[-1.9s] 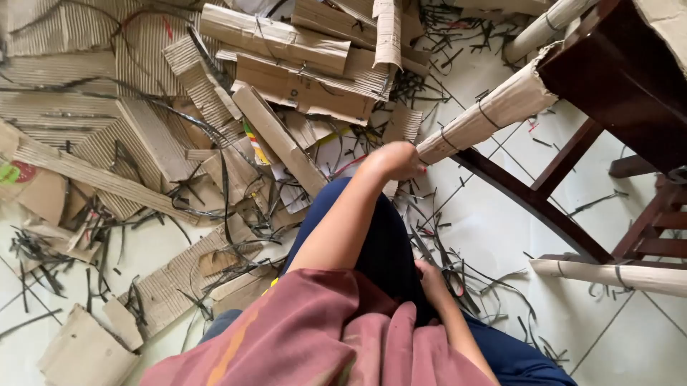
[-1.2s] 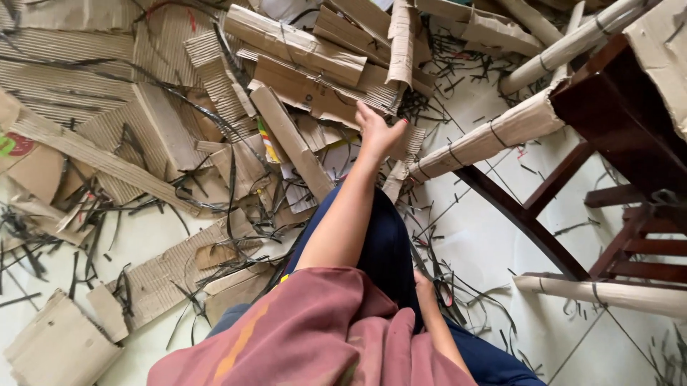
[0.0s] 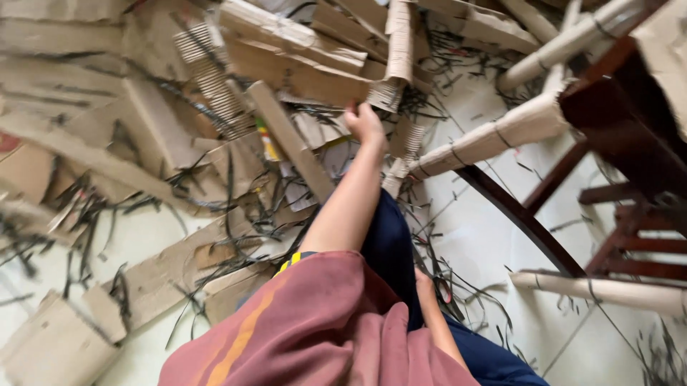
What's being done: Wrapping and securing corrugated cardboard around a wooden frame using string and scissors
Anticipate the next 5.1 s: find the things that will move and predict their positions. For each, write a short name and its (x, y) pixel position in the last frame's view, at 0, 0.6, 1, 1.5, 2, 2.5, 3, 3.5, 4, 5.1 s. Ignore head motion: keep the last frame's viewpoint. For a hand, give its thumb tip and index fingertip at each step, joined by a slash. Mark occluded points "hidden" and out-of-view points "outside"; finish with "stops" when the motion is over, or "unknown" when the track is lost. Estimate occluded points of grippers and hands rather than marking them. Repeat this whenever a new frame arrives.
folded brown cardboard piece: (301, 77) (323, 105) (353, 93) (486, 216) (534, 226) (540, 210) (544, 221) (541, 230) stops
thin dark plastic string: hidden hidden hidden hidden hidden hidden hidden hidden (495, 304) (477, 287)
left hand: (365, 102)/(354, 100) (381, 133)/(369, 128) (413, 152)/(411, 155) (485, 320)/(500, 291) (490, 273)/(493, 231) (514, 234)/(522, 223) (509, 246)/(547, 233) (459, 276)/(474, 270) (411, 308)/(404, 294) (509, 269)/(503, 274)
right hand: (397, 276)/(394, 272) (396, 271)/(390, 267) (414, 268)/(407, 262) (475, 272)/(558, 255) (529, 283)/(559, 245) (546, 238)/(562, 214) (526, 247)/(573, 231) (481, 303)/(487, 296) (472, 308)/(475, 311) (453, 312)/(450, 317)

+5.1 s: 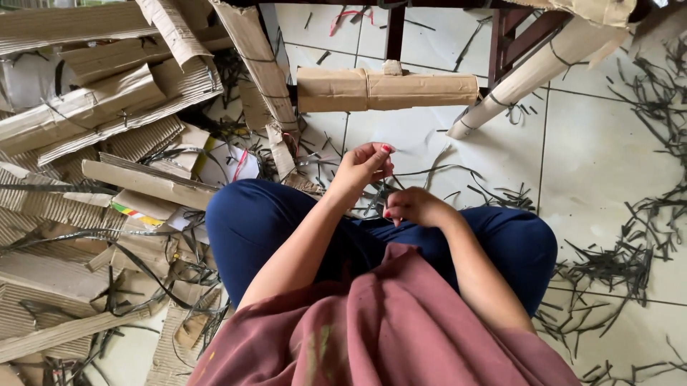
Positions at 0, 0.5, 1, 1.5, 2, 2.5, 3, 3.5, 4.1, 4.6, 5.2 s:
thin dark plastic string: (385, 180) (392, 140) (380, 107) (364, 90) (362, 101) (367, 106) (374, 101) (372, 103) (368, 93) (365, 89) (320, 91)
left hand: (387, 146)/(391, 153) (378, 141)/(375, 121) (370, 128)/(374, 120) (358, 116)/(362, 117) (364, 121)/(362, 118) (377, 129)/(349, 117) (385, 127)/(379, 114) (387, 134)/(385, 133) (342, 143)/(350, 148) (368, 115)/(373, 114) (315, 115)/(318, 113)
right hand: (390, 214)/(392, 220) (392, 159)/(390, 151) (369, 103)/(370, 104) (351, 66)/(360, 66) (340, 104)/(347, 75) (345, 101)/(352, 78) (350, 107)/(357, 83) (362, 111)/(359, 80) (362, 94)/(361, 80) (369, 99)/(359, 88) (323, 70)/(321, 75)

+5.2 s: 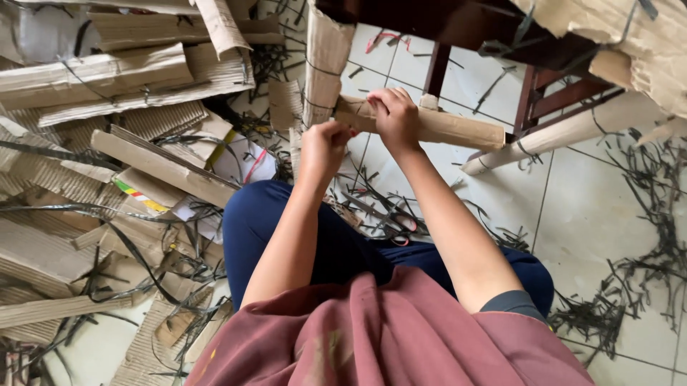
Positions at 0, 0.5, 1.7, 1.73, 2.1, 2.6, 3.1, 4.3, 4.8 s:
thin dark plastic string: (362, 113) (415, 126) (430, 115) (430, 114) (434, 118) (422, 117) stops
left hand: (351, 135)/(354, 133) (422, 161)/(427, 162) (425, 131)/(435, 103) (427, 132)/(433, 101) (425, 130)/(425, 96) (426, 130)/(416, 87) (422, 128)/(432, 125) (405, 141)/(419, 121) (425, 123)/(425, 125)
right hand: (370, 94)/(368, 98) (415, 114)/(418, 118) (434, 124)/(431, 131) (434, 123)/(433, 129) (443, 112)/(438, 117) (427, 118)/(426, 115) (434, 124)/(433, 130) (431, 93)/(429, 97) (422, 99)/(426, 101)

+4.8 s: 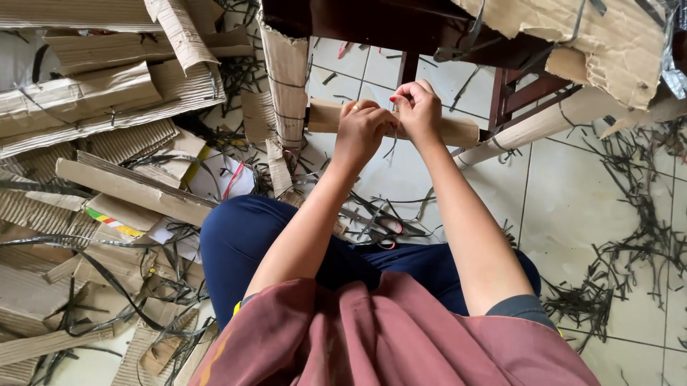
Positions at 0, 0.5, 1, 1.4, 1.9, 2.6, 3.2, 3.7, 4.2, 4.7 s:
left hand: (394, 121)/(395, 123) (387, 119)/(384, 111) (391, 112)/(387, 116) (388, 114)/(386, 120) (382, 121)/(385, 116) (379, 121)/(375, 78) (380, 116)/(384, 111) (383, 116)/(385, 117) (382, 137)/(380, 142) (388, 138)/(389, 108)
right hand: (390, 96)/(394, 98) (394, 115)/(403, 121) (397, 112)/(401, 111) (390, 115)/(391, 113) (391, 120)/(388, 126) (392, 108)/(388, 108) (390, 111)/(388, 116) (392, 118)/(390, 115) (395, 100)/(392, 102) (401, 100)/(399, 100)

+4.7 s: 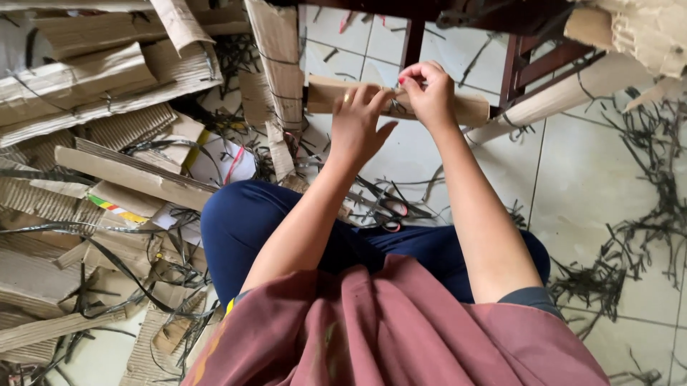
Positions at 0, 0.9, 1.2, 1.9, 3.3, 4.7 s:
black and red scissors: (384, 208) (384, 208) (384, 208) (384, 208) (418, 178) (371, 216)
thin dark plastic string: (395, 102) (397, 112) (394, 119) hidden (387, 108) (391, 110)
left hand: (392, 123)/(392, 91) (382, 136)/(376, 144) (389, 144)/(391, 143) (381, 115)/(390, 117) (366, 131)/(376, 136) (364, 181)/(366, 178)
right hand: (406, 81)/(404, 81) (415, 84)/(410, 85) (398, 131)/(393, 133) (389, 186)/(387, 190) (440, 203)/(431, 204) (386, 216)/(387, 210)

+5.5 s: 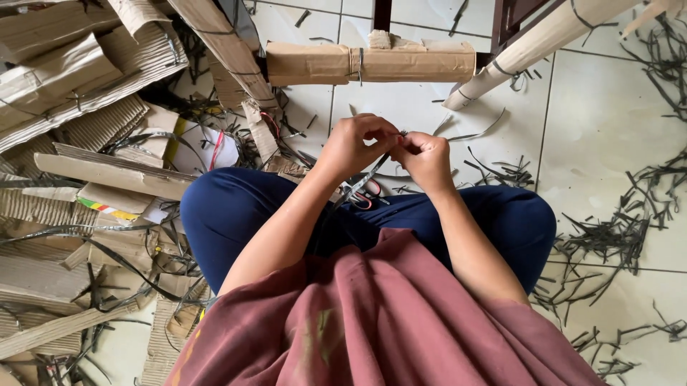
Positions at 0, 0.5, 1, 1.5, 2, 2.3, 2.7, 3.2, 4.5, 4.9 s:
flat black plastic string: (374, 169) (386, 166) (370, 165) (386, 177) (376, 176) (390, 171) (399, 174) (394, 172) (389, 134) (414, 166)
left hand: (394, 140)/(394, 134) (388, 127)/(394, 129) (392, 131)/(396, 130) (406, 138)/(404, 130) (396, 132)/(400, 127) (396, 132)/(396, 128) (395, 133)/(393, 128) (395, 131)/(393, 128) (363, 90)/(367, 90) (387, 154)/(388, 151)
right hand: (391, 140)/(395, 156) (396, 136)/(402, 124) (393, 136)/(402, 131) (405, 127)/(411, 124) (409, 126)/(407, 123) (401, 127)/(397, 129) (408, 128)/(404, 129) (402, 127)/(401, 128) (398, 150)/(400, 137) (459, 119)/(450, 127)

